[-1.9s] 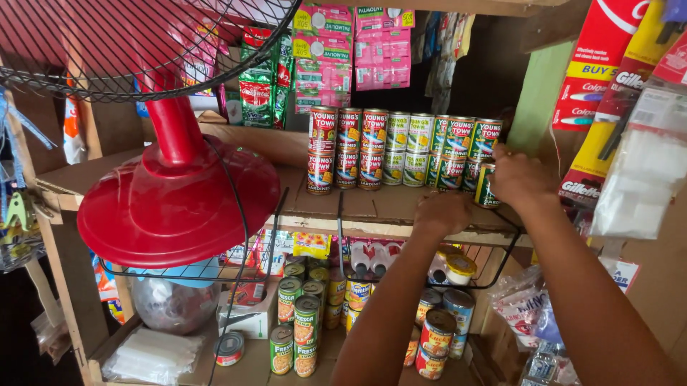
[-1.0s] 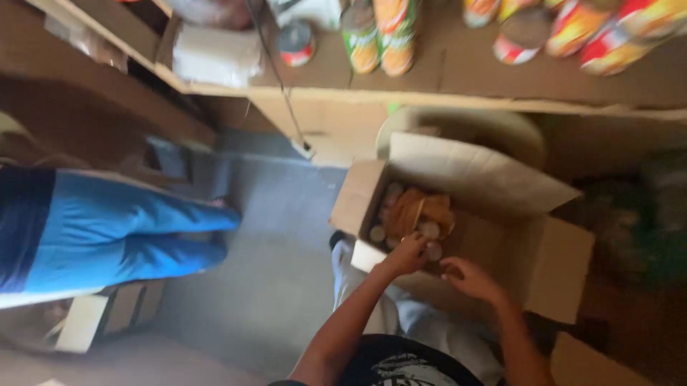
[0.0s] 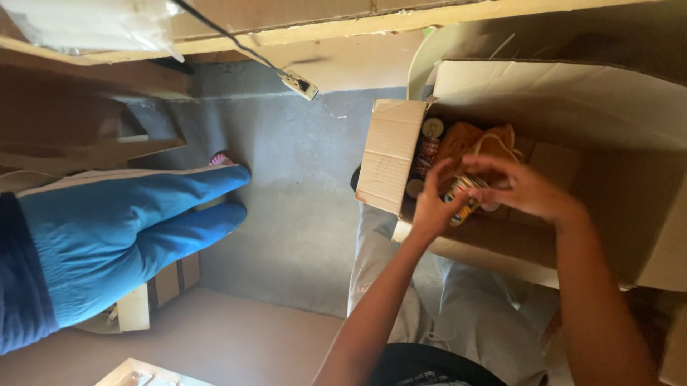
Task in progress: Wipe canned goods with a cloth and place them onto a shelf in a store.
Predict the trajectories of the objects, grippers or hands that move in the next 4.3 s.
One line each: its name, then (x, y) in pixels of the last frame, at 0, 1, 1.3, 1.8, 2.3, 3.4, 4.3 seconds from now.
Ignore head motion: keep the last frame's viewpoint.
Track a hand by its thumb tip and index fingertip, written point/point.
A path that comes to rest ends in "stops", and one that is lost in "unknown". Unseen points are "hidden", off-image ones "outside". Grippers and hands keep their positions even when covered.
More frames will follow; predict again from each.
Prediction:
green Young's Town sardine can: (462, 199) (471, 217) (518, 232) (654, 278) (644, 285) (598, 222) (551, 216)
orange cloth: (474, 148) (571, 241) (570, 293) (621, 354) (613, 299) (591, 334) (552, 325)
left hand: (466, 188)/(445, 159) (458, 181)/(491, 178) (545, 207)/(585, 223) (661, 269)/(672, 232) outside/(678, 245) (588, 160)/(639, 190) (551, 179)/(581, 188)
right hand: (478, 195)/(468, 171) (602, 253)/(591, 242) (544, 294)/(551, 274) outside outside (640, 302)/(643, 286) (619, 289)/(620, 273)

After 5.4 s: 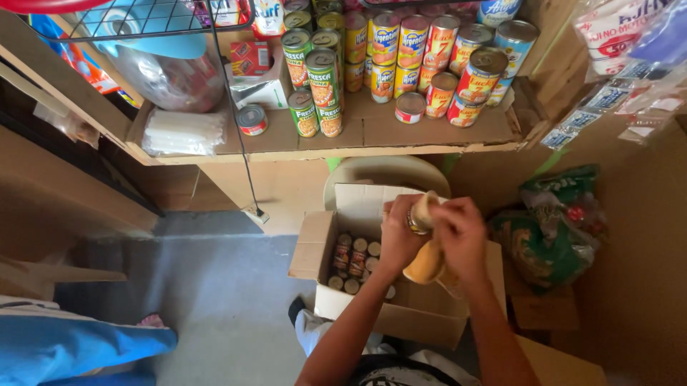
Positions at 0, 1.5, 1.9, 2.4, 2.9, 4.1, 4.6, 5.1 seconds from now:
green Young's Town sardine can: (419, 218) (360, 205) (471, 52) outside outside outside hidden hidden
orange cloth: (428, 252) (386, 256) (386, 256) (386, 256) (386, 256) (386, 256) (386, 256) (384, 243)
left hand: (431, 227)/(426, 200) (382, 212)/(358, 191) (484, 80)/(460, 33) outside outside outside (382, 258)/(383, 243) (360, 253)/(357, 244)
right hand: (438, 219)/(435, 209) (383, 241)/(385, 208) (465, 108)/(515, 19) unknown

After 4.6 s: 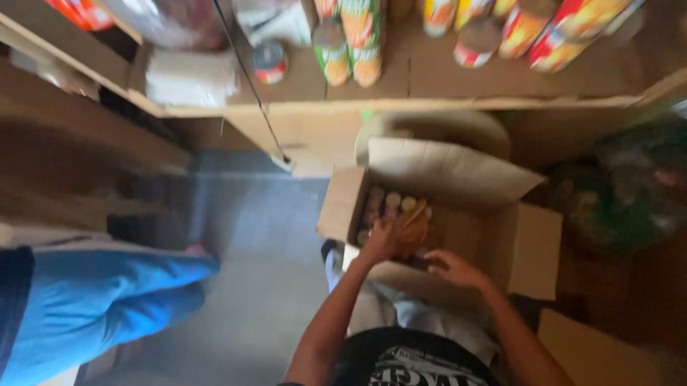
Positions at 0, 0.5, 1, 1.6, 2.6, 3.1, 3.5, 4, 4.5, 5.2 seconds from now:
orange cloth: (409, 228) (399, 218) (399, 206) (404, 209) (465, 256) (456, 241) (468, 237) (463, 262) (462, 252) (464, 256)
left hand: (396, 233)/(398, 218) (373, 226)/(371, 215) (375, 217)/(376, 207) (370, 223)/(371, 212) (451, 202)/(475, 195) (444, 195)/(459, 185) (470, 197)/(479, 185) (459, 203)/(468, 175) (482, 228)/(458, 186) (463, 220)/(452, 180)
right hand: (429, 272)/(425, 259) (415, 231)/(413, 207) (411, 197)/(409, 191) (382, 217)/(400, 186) (448, 260)/(448, 250) (467, 228)/(481, 199) (469, 232)/(479, 204) (500, 215)/(483, 188) (512, 200)/(479, 187) (503, 195)/(477, 191)

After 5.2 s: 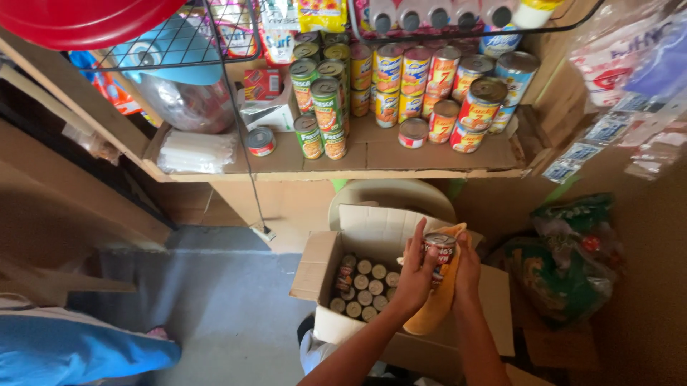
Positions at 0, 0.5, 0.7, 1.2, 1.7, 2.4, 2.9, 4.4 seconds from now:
red Young's Town sardine can: (437, 257) (438, 254) (432, 246) (432, 249) (433, 245) (433, 240) (434, 244) (418, 267)
orange cloth: (441, 285) (459, 266) (441, 258) (449, 267) (439, 260) (447, 265) (439, 282) (431, 299)
left hand: (435, 249)/(423, 218) (425, 227)/(445, 235) (418, 225)/(439, 226) (414, 225)/(434, 227) (424, 214)/(441, 219) (442, 250)/(442, 225) (436, 253)/(445, 230) (425, 283)/(425, 255)
right hand: (466, 235)/(447, 235) (496, 236)/(465, 223) (422, 263)/(443, 219) (483, 246)/(469, 239) (449, 269)/(436, 252) (462, 264)/(457, 249) (468, 261)/(462, 248) (447, 286)/(443, 278)

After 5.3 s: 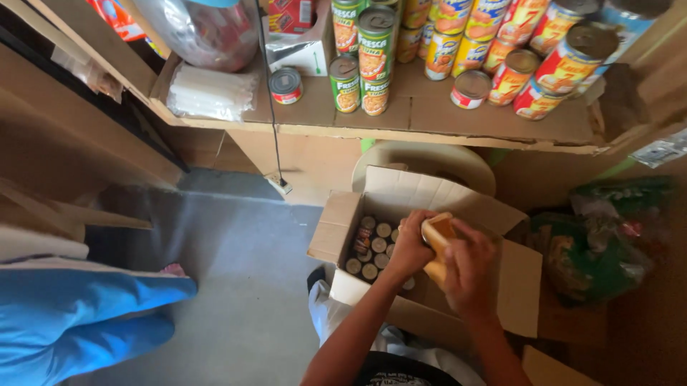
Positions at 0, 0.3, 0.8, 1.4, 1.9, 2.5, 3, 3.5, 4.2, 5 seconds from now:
red Young's Town sardine can: (395, 220) (382, 213) (414, 142) outside outside outside outside outside hidden hidden
orange cloth: (438, 247) (410, 253) (404, 246) stops
left hand: (437, 246)/(437, 217) (401, 225)/(386, 195) (430, 165)/(421, 106) outside outside outside outside outside (379, 253)/(381, 253) (377, 251)/(380, 251)
right hand: (451, 249)/(447, 241) (428, 248)/(431, 236) (415, 178)/(427, 135) outside outside outside outside outside (422, 272)/(417, 268) (387, 230)/(391, 209)

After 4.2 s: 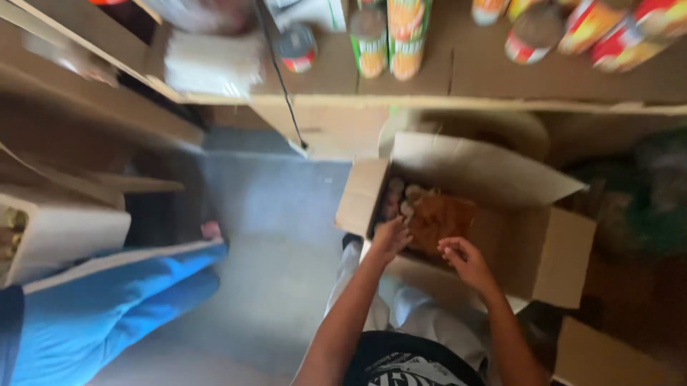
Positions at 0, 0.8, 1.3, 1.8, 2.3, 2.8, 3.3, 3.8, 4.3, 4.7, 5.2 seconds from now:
red Young's Town sardine can: (392, 203) (392, 203) (407, 227) (421, 235) (427, 234) (434, 248) (447, 276) (446, 248) (450, 242) (452, 237) hidden
orange cloth: (440, 222) (440, 222) (440, 222) (478, 201) (458, 214) (498, 239) (514, 303) (486, 298) (478, 327) (435, 281) (496, 357)
left hand: (400, 224)/(403, 224) (398, 223)/(402, 223) (414, 198)/(428, 212) (425, 206)/(441, 217) (428, 210)/(442, 218) (433, 226)/(448, 235) (444, 240)/(473, 247) (425, 235)/(455, 244) (427, 225)/(455, 226) (451, 244)/(454, 232) (437, 236)/(467, 246)
right hand: (446, 249)/(441, 244) (409, 200)/(413, 179) (441, 217)/(442, 196) (495, 193)/(496, 186) (477, 198)/(477, 197) (506, 231)/(499, 233) (453, 307)/(462, 270) (514, 272)/(506, 260) (437, 284)/(443, 254) (485, 244)/(466, 233) (458, 283)/(460, 264)

